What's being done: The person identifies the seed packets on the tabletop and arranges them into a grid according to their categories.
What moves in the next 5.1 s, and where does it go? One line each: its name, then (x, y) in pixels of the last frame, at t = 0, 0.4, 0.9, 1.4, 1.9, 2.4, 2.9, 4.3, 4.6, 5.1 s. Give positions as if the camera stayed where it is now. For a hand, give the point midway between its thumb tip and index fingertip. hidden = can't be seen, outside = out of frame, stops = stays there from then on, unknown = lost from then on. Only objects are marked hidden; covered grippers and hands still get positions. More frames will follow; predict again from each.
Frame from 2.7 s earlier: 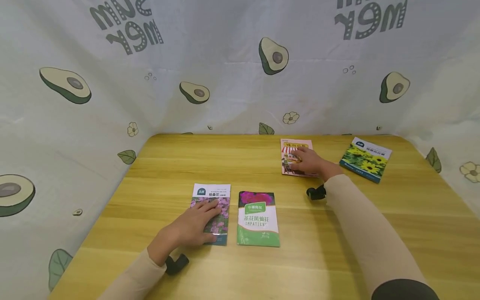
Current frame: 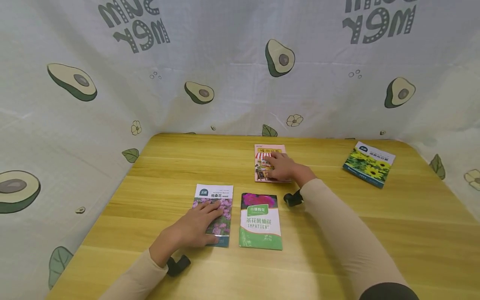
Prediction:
pink seed packet with striped awning: (271, 163) (266, 164) (264, 164) (263, 164) (259, 164) (252, 164) (248, 164) (234, 164) (232, 163) (228, 164)
right hand: (275, 165) (270, 165) (268, 166) (266, 166) (262, 166) (256, 166) (252, 165) (241, 165) (240, 165) (236, 165)

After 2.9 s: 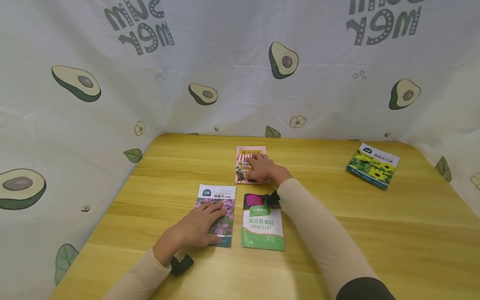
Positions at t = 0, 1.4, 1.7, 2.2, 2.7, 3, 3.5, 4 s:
pink seed packet with striped awning: (251, 165) (237, 165) (235, 165) (231, 165) (227, 165) (226, 165) (222, 165) (221, 164)
right hand: (255, 166) (244, 166) (243, 166) (239, 166) (234, 168) (231, 167) stops

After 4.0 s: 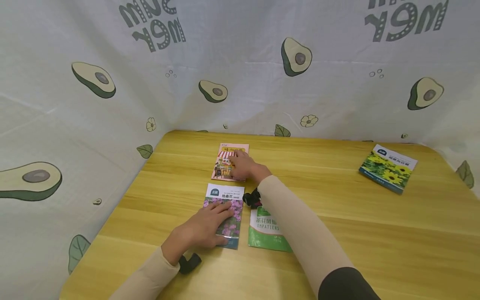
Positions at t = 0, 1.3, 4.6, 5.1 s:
yellow sunflower seed packet: (389, 168) (389, 168) (380, 167) (372, 166)
right hand: (237, 163) (321, 143) (382, 167) unknown

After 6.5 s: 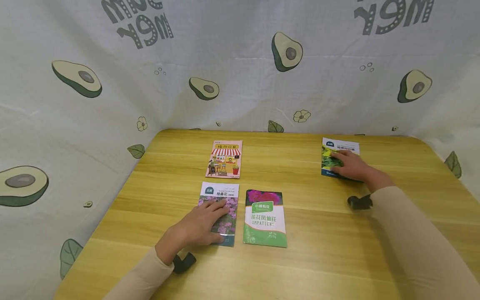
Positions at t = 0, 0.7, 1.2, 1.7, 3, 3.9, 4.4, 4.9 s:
yellow sunflower seed packet: (341, 159) (332, 159) (326, 158) (321, 159) (305, 160) (292, 161) (285, 162) (278, 162)
right hand: (344, 161) (334, 162) (327, 161) (323, 161) (308, 163) (293, 163) (286, 165) (278, 165)

